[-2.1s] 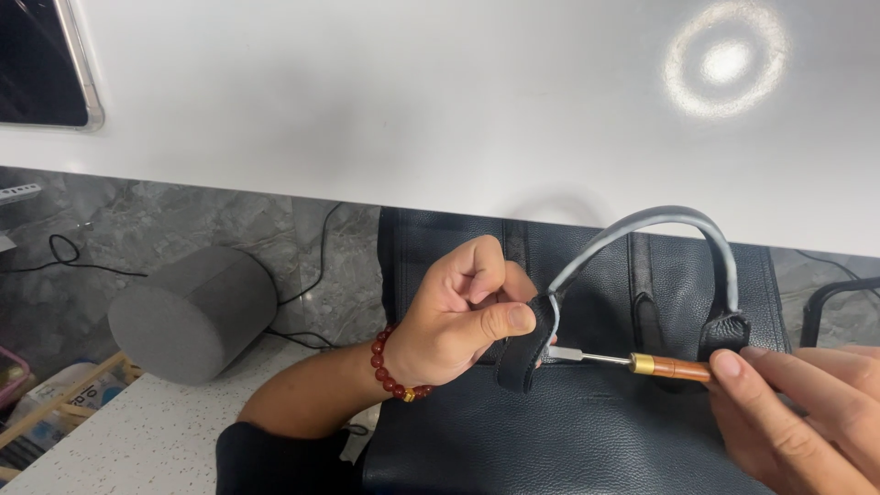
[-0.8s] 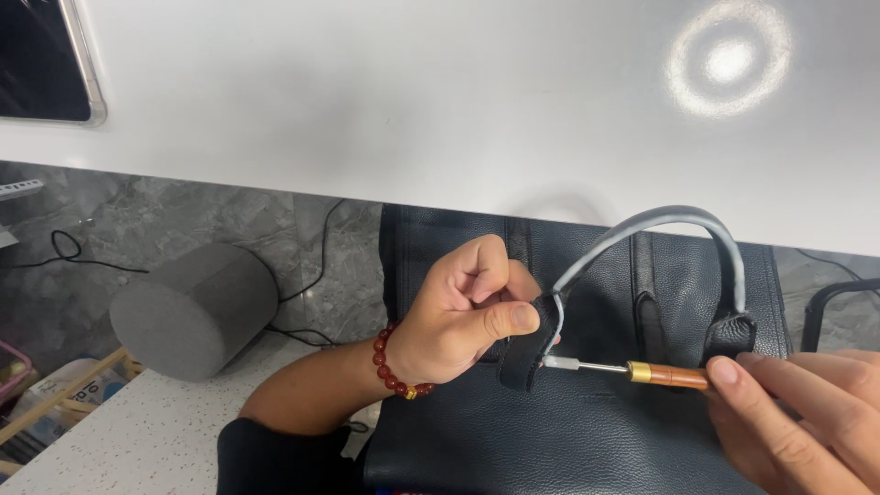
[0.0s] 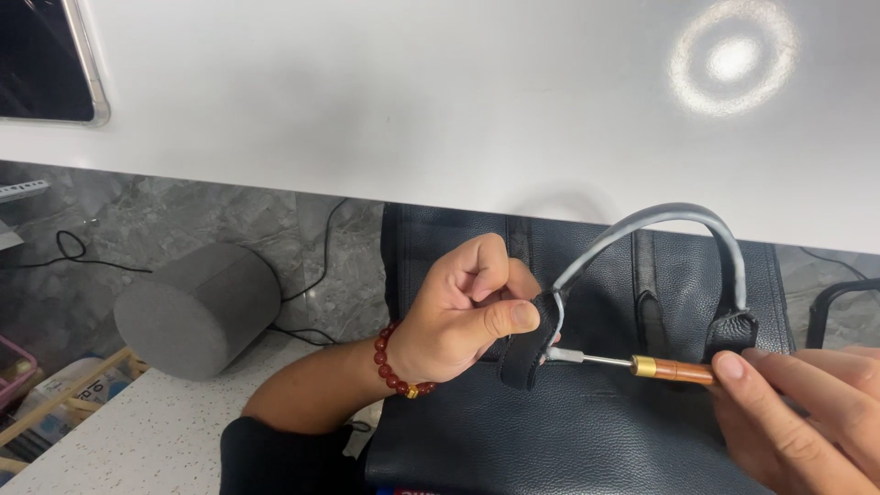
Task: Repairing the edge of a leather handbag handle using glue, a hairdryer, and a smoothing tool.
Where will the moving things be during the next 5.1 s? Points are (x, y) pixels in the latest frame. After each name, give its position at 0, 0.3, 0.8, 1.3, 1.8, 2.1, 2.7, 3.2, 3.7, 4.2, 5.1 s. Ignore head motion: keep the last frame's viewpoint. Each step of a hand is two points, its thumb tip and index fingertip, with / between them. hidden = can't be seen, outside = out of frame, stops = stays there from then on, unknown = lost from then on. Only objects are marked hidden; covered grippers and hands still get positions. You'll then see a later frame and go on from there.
wooden-handled metal glue applicator: (661, 368) (656, 377) (660, 373) (663, 367) (662, 367) (673, 360) (671, 361) (686, 354) (682, 361) (693, 355) (681, 369)
left hand: (527, 309)/(478, 295) (524, 308)/(477, 295) (528, 310)/(478, 296) (528, 310)/(477, 297) (526, 309)/(477, 296) (527, 314)/(476, 297) (528, 316)/(476, 301) (529, 322)/(476, 304) stops
right hand: (716, 383)/(718, 366) (711, 385)/(712, 372) (713, 385)/(715, 370) (718, 381)/(718, 362) (713, 383)/(714, 366) (725, 378)/(727, 356) (724, 376)/(724, 354) (737, 364)/(750, 343) (735, 369)/(748, 352) (746, 366)/(769, 342) (735, 376)/(751, 363)

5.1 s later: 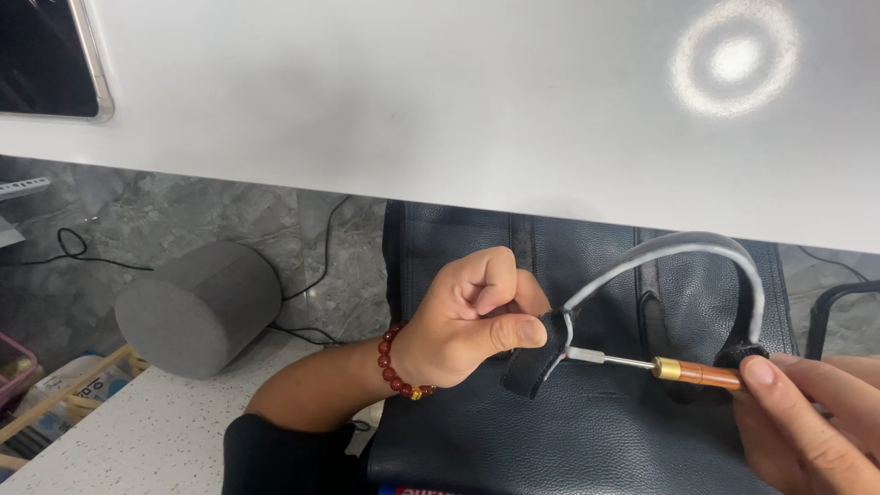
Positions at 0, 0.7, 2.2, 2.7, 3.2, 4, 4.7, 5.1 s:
wooden-handled metal glue applicator: (685, 371) (681, 365) (664, 377) (683, 367) (671, 370) (669, 373) (675, 377) (700, 366)
left hand: (535, 328)/(480, 308) (535, 314)/(484, 299) stops
right hand: (738, 379)/(755, 366) (733, 379)/(744, 361) (717, 386)/(723, 372) (735, 379)/(747, 358) (722, 379)/(727, 364) (724, 388)/(724, 369) (725, 386)/(732, 369) (749, 374)/(763, 362)

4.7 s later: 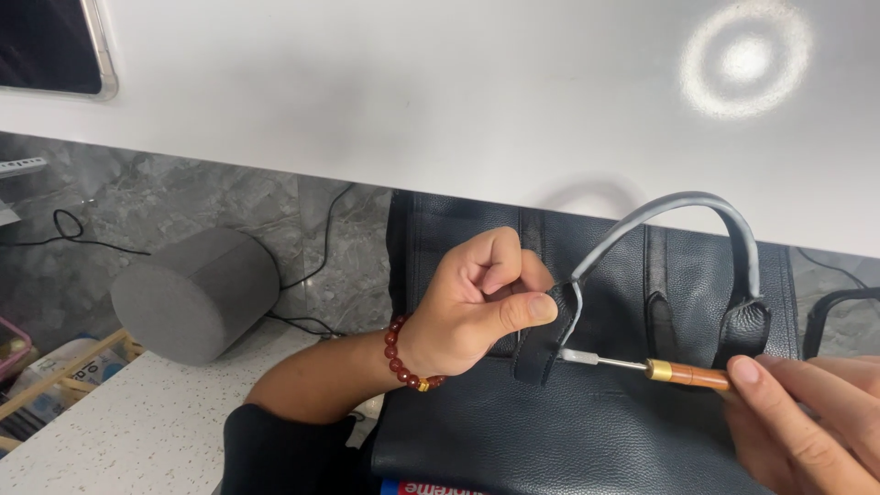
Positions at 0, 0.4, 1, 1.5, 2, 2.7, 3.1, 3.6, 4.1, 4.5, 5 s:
wooden-handled metal glue applicator: (678, 374) (703, 363) (672, 372) (676, 372) (697, 361) hidden hidden outside outside outside outside
dark leather handbag: (600, 367) (599, 362) (599, 366) (599, 366) (597, 364) (584, 367) (552, 376) (549, 379) (568, 380) (591, 372) (595, 362)
left hand: (546, 304)/(489, 289) (543, 301)/(488, 286) (546, 302)/(489, 287) (545, 302)/(489, 287) (544, 303)/(487, 289) (542, 336)/(483, 329) (532, 321)/(466, 328) (528, 327)/(471, 337) (517, 313)/(462, 315) (514, 300)/(462, 294) (511, 308)/(461, 300)
right hand: (728, 384)/(736, 367) (752, 373)/(768, 361) (726, 384)/(730, 367) (728, 380)/(734, 366) (747, 372)/(760, 355) outside outside outside outside outside outside

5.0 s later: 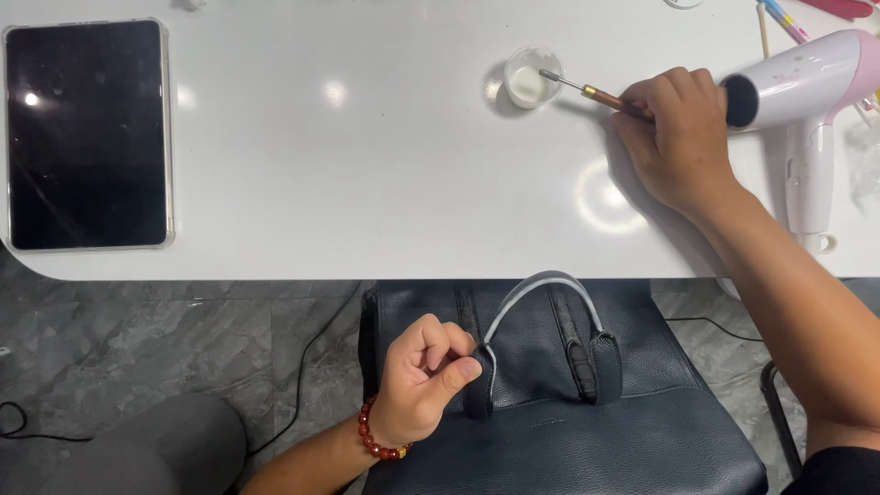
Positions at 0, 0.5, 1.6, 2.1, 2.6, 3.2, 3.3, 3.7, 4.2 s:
wooden-handled metal glue applicator: (610, 100) (613, 94) (620, 83) stops
white and pink hairdryer: (808, 94) (808, 94) (808, 94) (819, 85) (669, 295) (634, 338) (614, 377) (652, 375) (635, 437)
dark leather handbag: (543, 392) (548, 393) (550, 393) (546, 407) (537, 402) (530, 398) (525, 405) (527, 400) (506, 400)
left hand: (473, 364)/(435, 367) (474, 365)/(436, 367) (470, 356)/(433, 361) (466, 343)/(431, 351) stops
right hand: (620, 117)/(630, 108) (619, 116)/(632, 105) (677, 121)/(707, 83) (817, 206)/(819, 200) (652, 332)/(664, 270) (633, 313)/(680, 281) (638, 318)/(668, 289) (643, 349)/(684, 309) (621, 377)/(666, 363)

